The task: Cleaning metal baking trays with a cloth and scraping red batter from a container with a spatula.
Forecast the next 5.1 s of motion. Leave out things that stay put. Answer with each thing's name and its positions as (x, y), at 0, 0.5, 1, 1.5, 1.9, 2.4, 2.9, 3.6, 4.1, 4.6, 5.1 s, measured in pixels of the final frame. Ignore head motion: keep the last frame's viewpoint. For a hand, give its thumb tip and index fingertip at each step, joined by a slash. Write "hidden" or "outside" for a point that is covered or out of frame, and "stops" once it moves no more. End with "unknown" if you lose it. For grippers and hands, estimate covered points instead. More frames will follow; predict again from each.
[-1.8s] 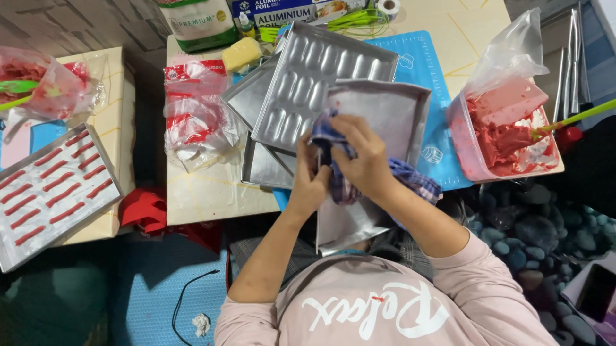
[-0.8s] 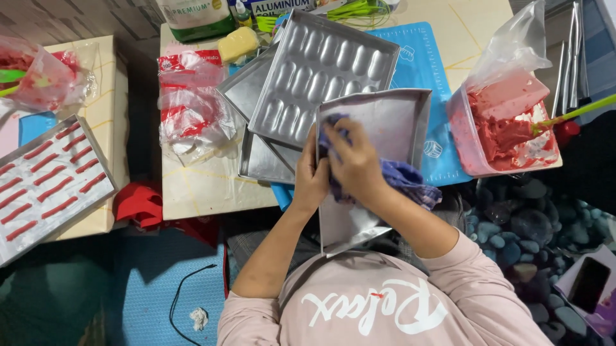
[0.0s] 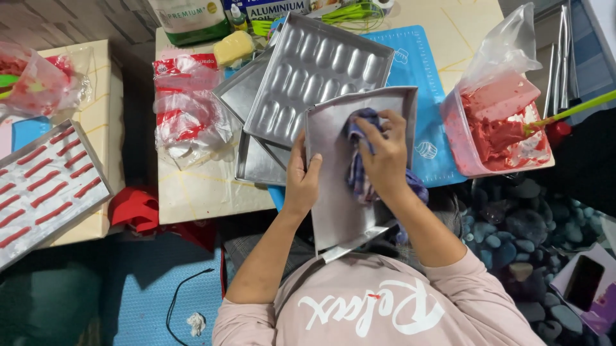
flat metal baking tray: (342, 171) (344, 176) (353, 202) (355, 181) (368, 178) (346, 160) (336, 137) (321, 164) (331, 162) (352, 167) (324, 213)
blue plaid cloth: (360, 163) (360, 157) (353, 152) (368, 163) (393, 157) (458, 165) (424, 96) (434, 146) (433, 161) (424, 155) (389, 137)
left hand: (317, 156)/(308, 126) (321, 148)/(320, 122) (327, 150)/(330, 124) (334, 151)/(336, 128) (334, 156)/(336, 134) (288, 140)/(275, 115) (262, 142)/(238, 121) (252, 153)/(245, 122) (263, 140)/(252, 108) (298, 144)/(283, 113) (305, 141)/(292, 109)
right hand: (361, 136)/(356, 117) (375, 130)/(359, 107) (364, 138)/(360, 118) (375, 136)/(369, 121) (406, 119)/(407, 106) (481, 124)/(489, 113) (404, 125)/(400, 124) (456, 170)/(448, 183) (454, 204)/(453, 202) (420, 137)/(429, 123) (313, 123)/(305, 103)

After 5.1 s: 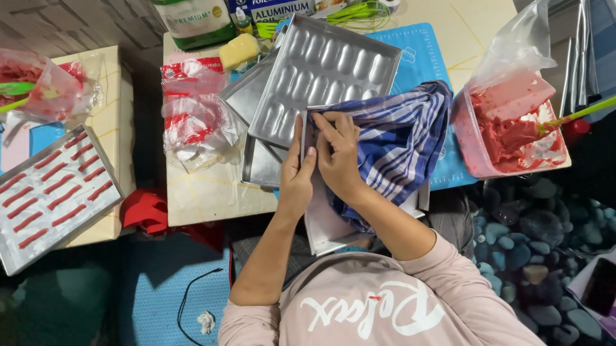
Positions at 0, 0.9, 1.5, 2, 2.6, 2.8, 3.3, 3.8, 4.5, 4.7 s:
flat metal baking tray: (329, 219) (327, 221) (330, 225) (335, 184) (345, 181) (347, 180) (335, 200) (330, 216) (336, 198) (383, 219)
blue plaid cloth: (395, 144) (393, 152) (400, 153) (383, 179) (399, 153) (399, 146) (392, 149) (360, 181) (396, 152) (392, 142)
left hand: (310, 147)/(297, 116) (310, 160)/(300, 120) (319, 163)/(314, 121) (319, 168)/(313, 121) (304, 161)/(298, 119) (307, 160)/(300, 114) (316, 162)/(308, 118) (317, 162)/(311, 118) (314, 160)/(311, 121) (321, 163)/(320, 119)
right hand: (319, 130)/(311, 110) (323, 134)/(311, 125) (337, 126)/(324, 119) (373, 125)/(363, 114) (394, 185)/(381, 186) (382, 176)/(392, 155) (340, 134)/(329, 120) (327, 131)/(317, 115) (341, 145)/(332, 129) (332, 127)/(323, 116)

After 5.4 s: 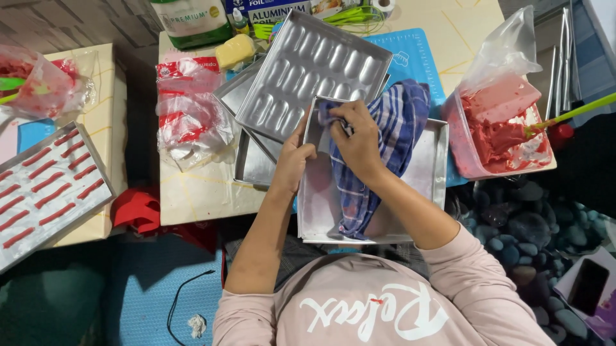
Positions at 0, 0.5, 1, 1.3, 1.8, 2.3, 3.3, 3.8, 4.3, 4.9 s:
flat metal baking tray: (325, 192) (329, 181) (346, 133) (336, 140) (457, 204) (426, 144) (314, 104) (324, 104) (344, 98) (346, 97)
blue plaid cloth: (390, 139) (396, 128) (399, 99) (458, 113) (447, 148) stops
stack of metal baking trays: (306, 77) (306, 77) (306, 77) (306, 77) (306, 77) (306, 77) (306, 77) (276, 162) (296, 157) (300, 155)
left hand: (313, 157)/(312, 112) (319, 125)/(314, 97) (299, 101)/(285, 63) (276, 158)/(271, 126) (258, 248)/(265, 175) (286, 175)/(292, 157) (242, 127)/(232, 120) (242, 138)/(251, 142) (268, 136)/(271, 135) (292, 144)/(294, 135)
right hand: (336, 122)/(329, 115) (333, 116)/(326, 106) (406, 152)/(394, 153) (449, 133)/(454, 106) (552, 202)/(506, 181) (482, 151)/(497, 135) (408, 113)/(410, 106) (383, 128)/(387, 135) (385, 134)/(397, 115) (405, 118)/(410, 109)

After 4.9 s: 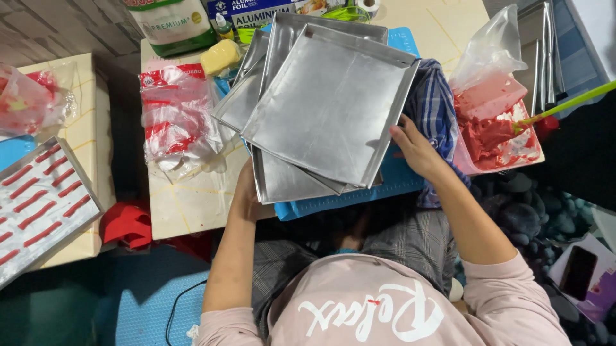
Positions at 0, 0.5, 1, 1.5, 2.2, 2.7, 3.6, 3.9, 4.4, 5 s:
flat metal baking tray: (332, 106) (335, 62) outside outside outside outside outside (507, 5) (480, 26) (477, 57)
blue plaid cloth: (435, 111) (435, 111) (435, 111) (435, 111) (435, 111) (435, 111) (435, 111) (435, 111) (478, 94) (440, 135)
stack of metal baking trays: (287, 175) (297, 157) (440, 53) (477, 45) (468, 52) (482, 69) (475, 60) (473, 70) (454, 78) (451, 86)
left hand: (280, 157)/(282, 147) (285, 126)/(284, 109) (396, 41)/(388, 18) (440, 4)/outside (442, 21)/(444, 4) (442, 48)/(452, 47) (461, 77)/(448, 69) (443, 77)/(435, 65) (423, 126)/(405, 85) (379, 139)/(384, 118)
right hand: (391, 124)/(396, 113) (416, 76)/(414, 68) outside outside outside (590, 10)/(580, 17) (571, 8)/(567, 15) (573, 3)/(570, 7) (547, 15)/(548, 13) (408, 170)/(420, 146)

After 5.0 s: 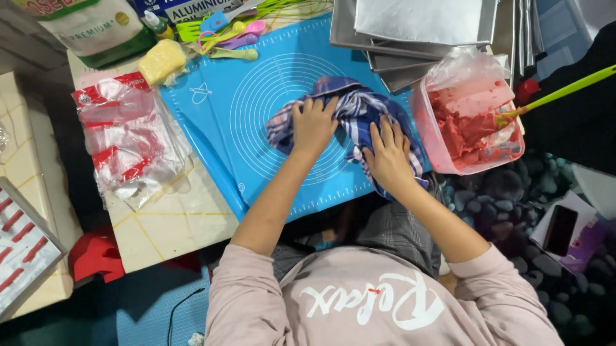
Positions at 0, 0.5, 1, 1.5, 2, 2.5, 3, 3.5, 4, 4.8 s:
blue plaid cloth: (354, 120) (320, 182) (317, 141) (251, 113) (311, 213) (334, 160) (355, 122) (413, 220) (314, 142) (314, 142)
left hand: (334, 121)/(335, 99) (309, 201)/(302, 190) (306, 167)/(296, 145) (195, 205)/(177, 213) (195, 203)/(195, 215) (191, 202)/(192, 213) (195, 202)/(196, 214) (195, 199)/(197, 212) (275, 166)/(259, 149) (431, 134)/(422, 138)
right hand: (365, 149)/(373, 124) (360, 188)/(351, 182) (329, 119)/(318, 94) (265, 123)/(235, 102) (315, 216)/(296, 209) (346, 171)/(325, 157) (365, 123)/(350, 94) (417, 200)/(408, 183) (521, 186)/(534, 158) (525, 165)/(506, 148)

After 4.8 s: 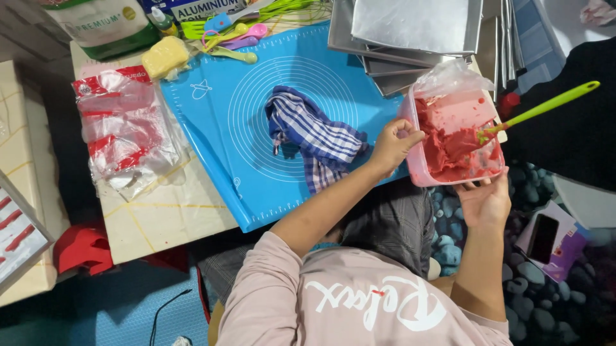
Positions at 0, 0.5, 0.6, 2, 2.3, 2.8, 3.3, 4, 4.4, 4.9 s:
blue plaid cloth: (316, 136) (316, 136) (316, 136) (431, 173) (502, 194) (445, 148) (482, 125) (496, 159) (464, 108) (450, 116)
plastic container of red batter with spatula: (454, 135) (302, 140) (278, 142) (280, 112) stops
left hand: (422, 137)/(413, 141) (259, 151)/(251, 157) (233, 159)/(227, 162) (239, 129)/(235, 137) (232, 152)/(224, 144) (316, 152)/(302, 141) (424, 163)/(431, 140) (439, 161)/(439, 128) (345, 195)/(341, 185) (201, 217)/(180, 203)
right hand: (507, 169)/(490, 153) (339, 146)/(336, 119) (319, 140)/(315, 116) (440, 173)/(440, 155) (531, 176)/(532, 165) (458, 130)/(461, 120) (452, 113)/(456, 90) (514, 132)/(522, 127) (441, 100)/(457, 89) (403, 112)/(408, 103)

